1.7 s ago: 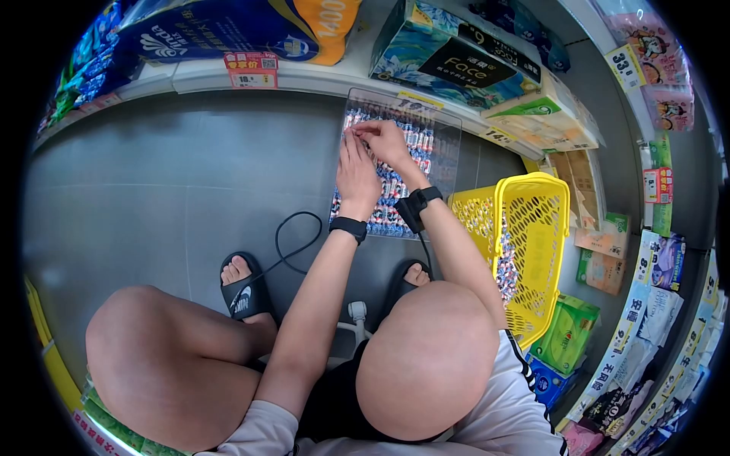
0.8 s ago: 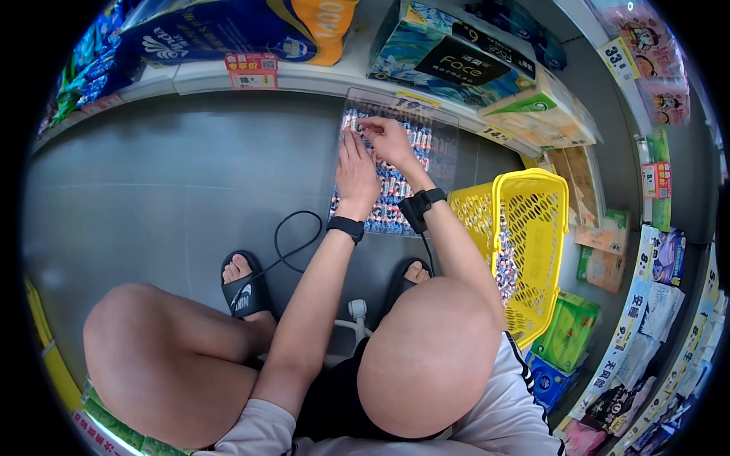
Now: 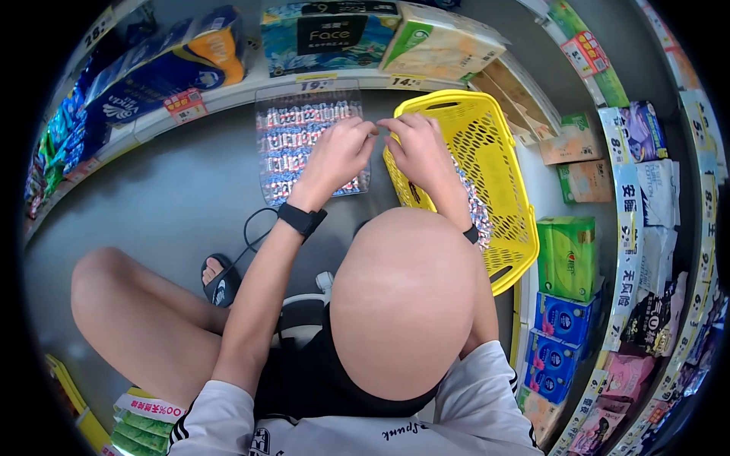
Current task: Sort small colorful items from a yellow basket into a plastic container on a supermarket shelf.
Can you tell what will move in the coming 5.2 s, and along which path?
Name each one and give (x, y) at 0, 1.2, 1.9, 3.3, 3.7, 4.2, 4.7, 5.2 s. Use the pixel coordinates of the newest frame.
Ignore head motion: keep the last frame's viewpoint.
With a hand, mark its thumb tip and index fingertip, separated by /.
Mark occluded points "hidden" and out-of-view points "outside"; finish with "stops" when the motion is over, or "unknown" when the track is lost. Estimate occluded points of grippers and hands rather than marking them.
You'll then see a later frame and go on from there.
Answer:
small blue-white wrapped candy: hidden hidden hidden hidden (417, 145) (337, 105) (296, 116) (283, 116)
left hand: (370, 135)/(372, 129) (459, 185)/(456, 179) (430, 199)/(426, 196) (425, 161)/(432, 155) (415, 143)/(415, 135) (340, 110)/(338, 94) (295, 119)/(290, 112) (293, 131)/(278, 119)
right hand: (392, 135)/(385, 120) (450, 207)/(440, 198) (448, 214)/(441, 207) (440, 170)/(437, 163) (426, 148)/(420, 141) (362, 107)/(357, 98) (299, 110)/(303, 109) (287, 113)/(293, 110)

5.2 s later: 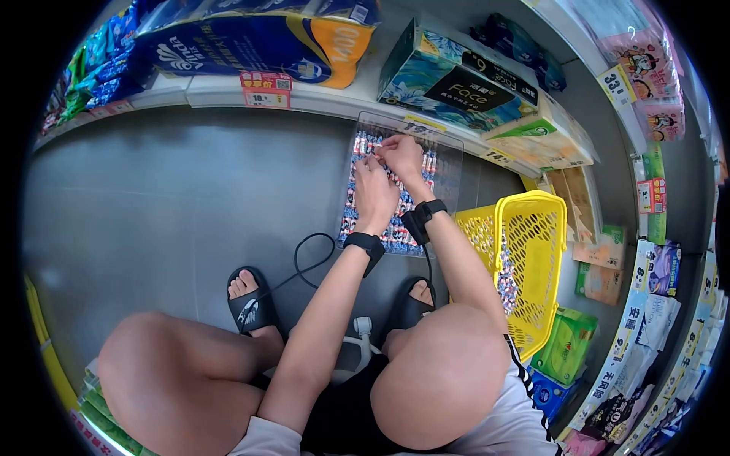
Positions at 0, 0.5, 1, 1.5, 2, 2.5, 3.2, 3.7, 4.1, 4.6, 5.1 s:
left hand: (388, 175)/(373, 153) (385, 172)/(368, 150) (386, 172)/(370, 151) (378, 181)/(370, 150) (380, 181)/(368, 148) (383, 180)/(379, 155) (494, 240)/(497, 235) (530, 292)/(535, 290) (506, 278)/(504, 278) (492, 279)/(489, 273) (476, 274)/(473, 267)
right hand: (379, 146)/(386, 144) (372, 146)/(375, 136) (371, 144)/(376, 141) (373, 146)/(377, 143) (373, 144)/(376, 142) (393, 150)/(393, 149) (511, 259)/(509, 247) (525, 285)/(524, 276) (492, 293)/(483, 283) (485, 299)/(473, 284) (483, 295)/(476, 281)

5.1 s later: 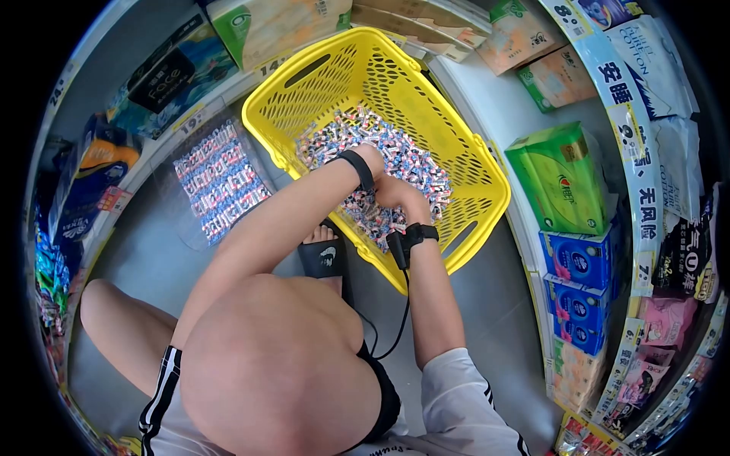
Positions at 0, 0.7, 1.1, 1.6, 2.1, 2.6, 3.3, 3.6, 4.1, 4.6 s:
small blue-white wrapped candy: hidden hidden hidden (213, 176) (187, 183) (184, 175) (186, 162) (185, 163) (185, 164) (178, 165)
left hand: (372, 173)/(367, 169) (344, 161)/(346, 156) (291, 147)/(294, 137) (219, 173)/(210, 161) (196, 180)/(188, 170) (184, 192)/(181, 180) (200, 188)/(188, 174) (203, 188)/(186, 174) (203, 191)/(187, 174) (198, 195)/(189, 178)
right hand: (382, 191)/(366, 181) (361, 175)/(349, 157) (304, 161)/(306, 153) (225, 180)/(221, 164) (197, 189)/(189, 179) (196, 174)/(194, 165) (187, 160)/(189, 152) (187, 161)/(188, 153) (186, 161)/(189, 153) (180, 162)/(184, 158)

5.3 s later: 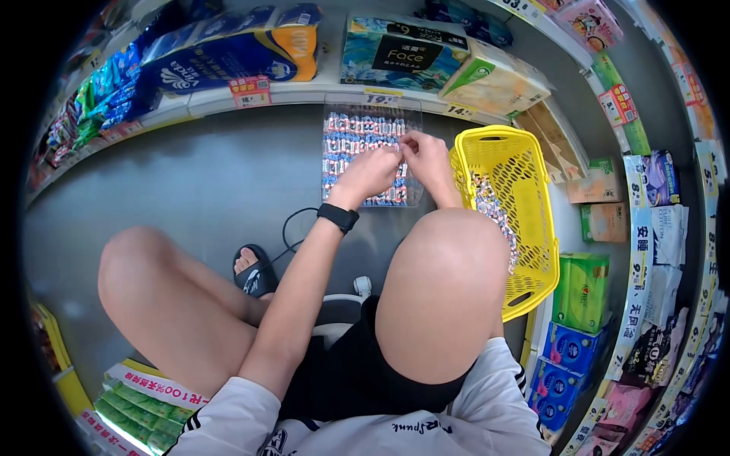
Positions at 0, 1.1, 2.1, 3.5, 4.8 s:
small blue-white wrapped candy: hidden hidden hidden (505, 196) (400, 136)
left hand: (392, 162)/(398, 159) (503, 205)/(501, 202) (486, 197)/(484, 196) (491, 196)/(489, 194) (398, 142)/(396, 134)
right hand: (406, 142)/(406, 137) (498, 213)/(497, 203) (472, 224)/(468, 215) (495, 212)/(497, 207) (409, 143)/(405, 128)

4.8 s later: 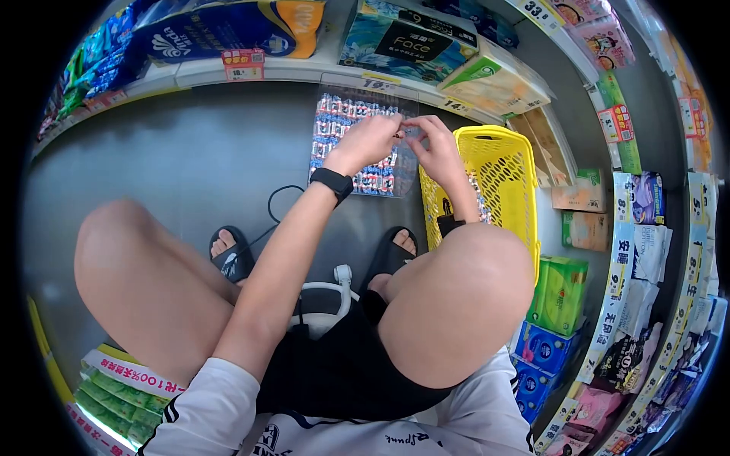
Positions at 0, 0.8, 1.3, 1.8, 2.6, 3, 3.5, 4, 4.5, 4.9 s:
small blue-white wrapped candy: (401, 129) (354, 115) (344, 109) (342, 109) (345, 106) hidden hidden hidden hidden hidden
left hand: (398, 134)/(397, 126) (348, 130)/(348, 111) (345, 134)/(336, 108) (342, 133)/(331, 109) (343, 130)/(333, 106) (354, 123)/(357, 113) (434, 163)/(429, 158) (481, 212)/(479, 205) stops
right hand: (411, 137)/(408, 121) (356, 115)/(356, 105) (344, 104)/(348, 97) (342, 110)/(349, 100) (346, 108)/(349, 98) (368, 122)/(366, 112) (444, 170)/(442, 161) (497, 220)/(492, 209) (496, 230)/(495, 216) (483, 235)/(478, 220)

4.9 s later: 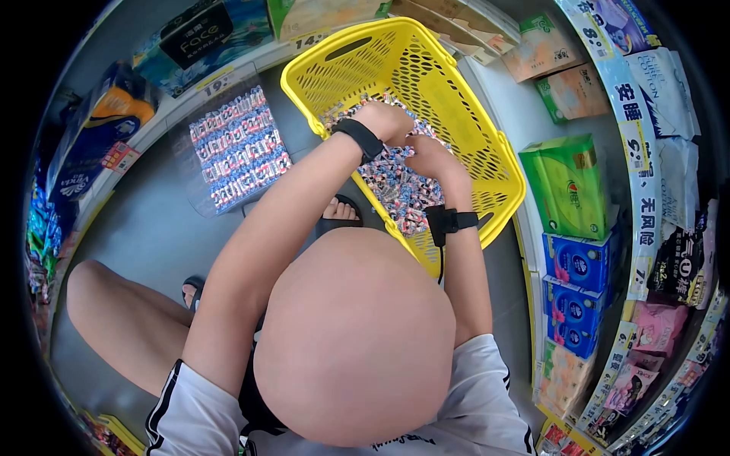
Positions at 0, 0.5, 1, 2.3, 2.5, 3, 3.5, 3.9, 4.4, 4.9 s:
small blue-white wrapped candy: hidden hidden hidden hidden hidden (272, 118) (234, 123) (213, 127) (214, 128) (216, 121)
left hand: (390, 132)/(389, 133) (399, 136)/(396, 133) (407, 149)/(397, 143) (377, 135)/(385, 123) (363, 125)/(365, 109) (270, 124)/(265, 105) (231, 128)/(225, 126) (219, 132)/(214, 133) (213, 137)/(206, 132) (220, 151)/(198, 131)
right hand: (413, 159)/(403, 144) (406, 167)/(397, 155) (408, 164)/(403, 155) (387, 143)/(386, 129) (375, 132)/(371, 124) (283, 115)/(281, 105) (239, 121)/(235, 112) (217, 121)/(219, 107) (216, 128)/(220, 120) (212, 122)/(218, 112)

